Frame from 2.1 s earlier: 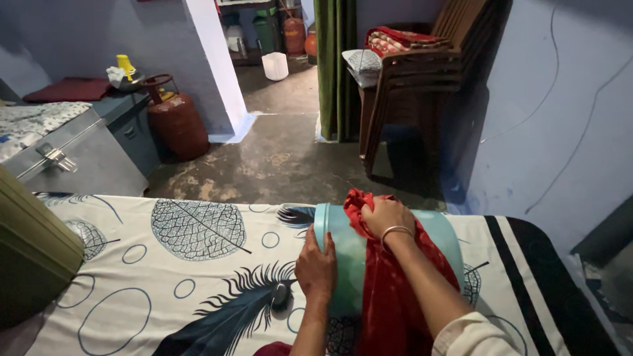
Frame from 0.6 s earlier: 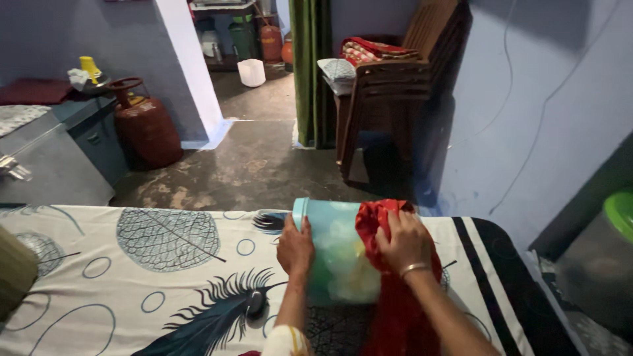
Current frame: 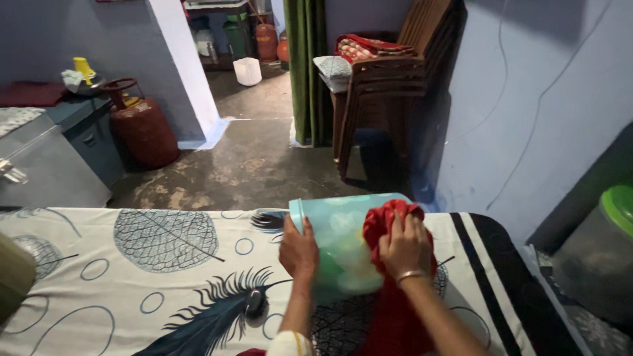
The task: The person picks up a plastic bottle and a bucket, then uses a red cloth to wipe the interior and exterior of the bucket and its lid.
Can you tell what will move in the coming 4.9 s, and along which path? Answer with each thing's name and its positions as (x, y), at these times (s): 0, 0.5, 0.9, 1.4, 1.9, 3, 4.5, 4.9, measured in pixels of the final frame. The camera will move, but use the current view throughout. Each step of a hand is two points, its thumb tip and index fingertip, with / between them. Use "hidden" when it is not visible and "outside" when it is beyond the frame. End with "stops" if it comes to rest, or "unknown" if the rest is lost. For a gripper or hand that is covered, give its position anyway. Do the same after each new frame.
translucent teal lidded plastic bucket: (352, 246) (358, 256) (356, 246) (355, 245) (368, 265) (390, 266) (384, 248) (379, 263)
red cloth: (398, 269) (406, 268) (381, 273) (383, 280) (414, 291) (397, 285) (404, 273) (383, 271)
left hand: (306, 217)/(290, 215) (309, 243)/(290, 234) (304, 210)/(290, 213) (315, 257)/(285, 247) (316, 255)/(295, 259) (317, 208)/(317, 214) (334, 216)/(318, 200) (325, 255)/(312, 233)
right hand: (385, 235)/(395, 211) (389, 212)/(401, 210) (353, 258)/(377, 230) (372, 244)/(394, 224) (426, 236)/(448, 242) (337, 244)/(344, 225) (350, 255)/(353, 227) (342, 212)/(349, 212)

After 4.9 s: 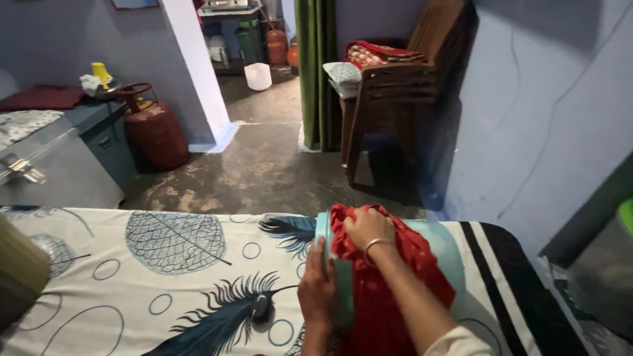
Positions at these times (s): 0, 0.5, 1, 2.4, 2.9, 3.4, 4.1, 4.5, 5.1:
translucent teal lidded plastic bucket: (386, 269) (390, 259) (382, 255) (383, 254) (381, 263) (382, 251) (379, 249) (392, 288) (396, 281)
red cloth: (391, 277) (396, 267) (413, 283) (422, 287) (425, 279) (423, 302) (423, 299) (448, 316) (442, 299)
left hand: (331, 260)/(319, 237) (335, 237)/(326, 218) (332, 220)/(324, 206) (336, 228)/(328, 210) (339, 258)/(328, 235) (333, 225)/(323, 209) (335, 271)/(321, 277) (345, 249)/(328, 269) (337, 229)/(327, 239)
right hand: (349, 216)/(356, 216) (354, 216)/(364, 214) (370, 271)/(384, 235) (395, 273)/(418, 235) (411, 219)/(429, 210) (423, 274)/(453, 242) (436, 262)/(464, 236) (454, 248)/(469, 247) (394, 262)/(412, 247)

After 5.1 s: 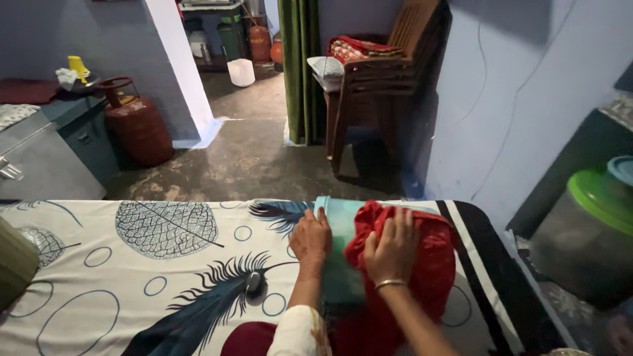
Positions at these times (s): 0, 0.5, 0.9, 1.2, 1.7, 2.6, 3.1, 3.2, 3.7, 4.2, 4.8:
translucent teal lidded plastic bucket: (376, 250) (372, 240) (386, 241) (384, 246) (382, 241) (382, 242) (378, 245) (377, 245) (377, 238) (377, 232) (365, 239)
red cloth: (415, 262) (391, 246) (380, 247) (384, 252) (391, 258) (389, 244) (395, 263) (394, 261) (381, 241) (390, 241) (412, 266)
left hand: (321, 207)/(312, 218) (317, 199)/(314, 192) (324, 203)/(319, 193) (322, 200)/(318, 192) (323, 198)/(322, 190) (319, 200)/(319, 193) (325, 215)/(314, 201) (326, 221)/(314, 205) (325, 219)/(316, 200) (329, 202)/(322, 188) (322, 223)/(314, 204)
right hand: (373, 233)/(389, 219) (328, 210)/(334, 195) (337, 190)/(342, 184) (335, 194)/(338, 192) (334, 231)/(332, 211) (335, 210)/(336, 201) (335, 242)/(334, 221) (334, 236)/(333, 217) (333, 191)/(334, 186) (345, 194)/(348, 189) (406, 207)/(408, 198)

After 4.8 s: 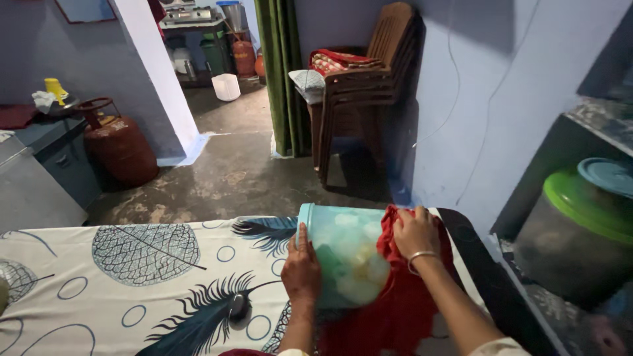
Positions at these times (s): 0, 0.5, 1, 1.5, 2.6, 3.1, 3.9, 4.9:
translucent teal lidded plastic bucket: (356, 256) (356, 251) (363, 258) (367, 267) (356, 278) (358, 266) (370, 256) (365, 259)
red cloth: (405, 282) (404, 254) (415, 272) (411, 302) (416, 289) (393, 268) (395, 293) (386, 302)
left hand: (310, 242)/(301, 223) (314, 235)/(305, 216) (314, 245)/(304, 224) (316, 286)/(297, 288) (307, 229)/(291, 243) (303, 223)/(296, 225) (311, 221)/(295, 215) (304, 225)/(289, 221)
right hand: (396, 220)/(398, 211) (341, 212)/(345, 207) (364, 262)/(360, 237) (419, 259)/(442, 241) (376, 255)/(393, 237) (322, 240)/(325, 221) (331, 255)/(338, 234) (324, 270)/(331, 248)

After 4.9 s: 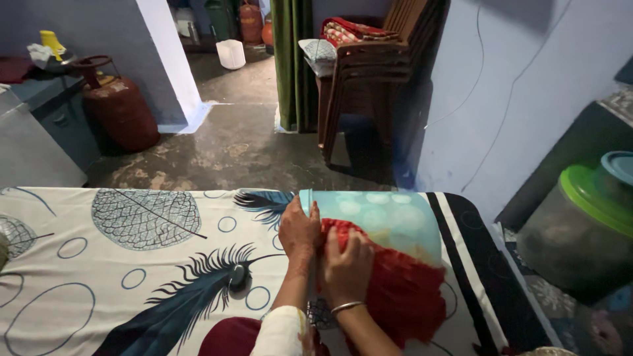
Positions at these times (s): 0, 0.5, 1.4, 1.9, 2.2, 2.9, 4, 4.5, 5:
translucent teal lidded plastic bucket: (374, 240) (377, 245) (376, 249) (368, 253) (371, 257) (369, 247) (336, 259) (336, 248) (328, 254)
red cloth: (394, 284) (401, 298) (397, 279) (418, 280) (422, 285) (429, 265) (398, 281) (385, 226) (366, 220)
left hand: (313, 202)/(298, 197) (319, 201)/(302, 198) (319, 216)/(302, 209) (323, 225)/(302, 214) (326, 241)/(310, 249) (316, 238)/(314, 251) (283, 192)/(280, 206) (283, 204)/(278, 198) (271, 205)/(273, 198)
right hand: (332, 248)/(341, 226) (385, 282)/(378, 267) (338, 246)/(333, 224) (426, 213)/(445, 208) (433, 225)/(453, 225) (407, 186)/(437, 170) (376, 218)/(371, 232) (328, 188)/(336, 174) (284, 227)/(283, 215)

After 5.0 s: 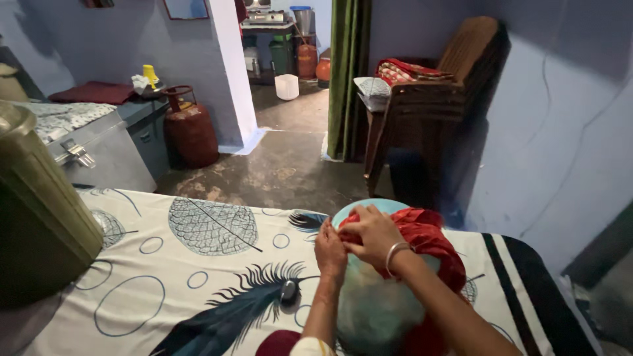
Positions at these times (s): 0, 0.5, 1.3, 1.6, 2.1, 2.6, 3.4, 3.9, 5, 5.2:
red cloth: (423, 247) (428, 255) (426, 248) (435, 249) (445, 295) (443, 284) (437, 313) (444, 250) (431, 240) (449, 264)
left hand: (328, 225)/(329, 219) (329, 229)/(332, 221) (329, 222)/(336, 219) (338, 224)/(330, 218) (337, 224)/(332, 219) (343, 222)/(340, 215) (339, 226)/(335, 216) (346, 224)/(344, 214) (335, 221)/(340, 215) (347, 224)/(341, 216)
right hand: (344, 246)/(343, 234) (345, 241)/(344, 232) (348, 237)/(344, 229) (370, 213)/(370, 202) (409, 244)/(408, 235) (400, 222)/(397, 218) (380, 267)/(381, 261) (387, 210)/(383, 202) (354, 216)/(351, 214) (395, 208)/(392, 203)

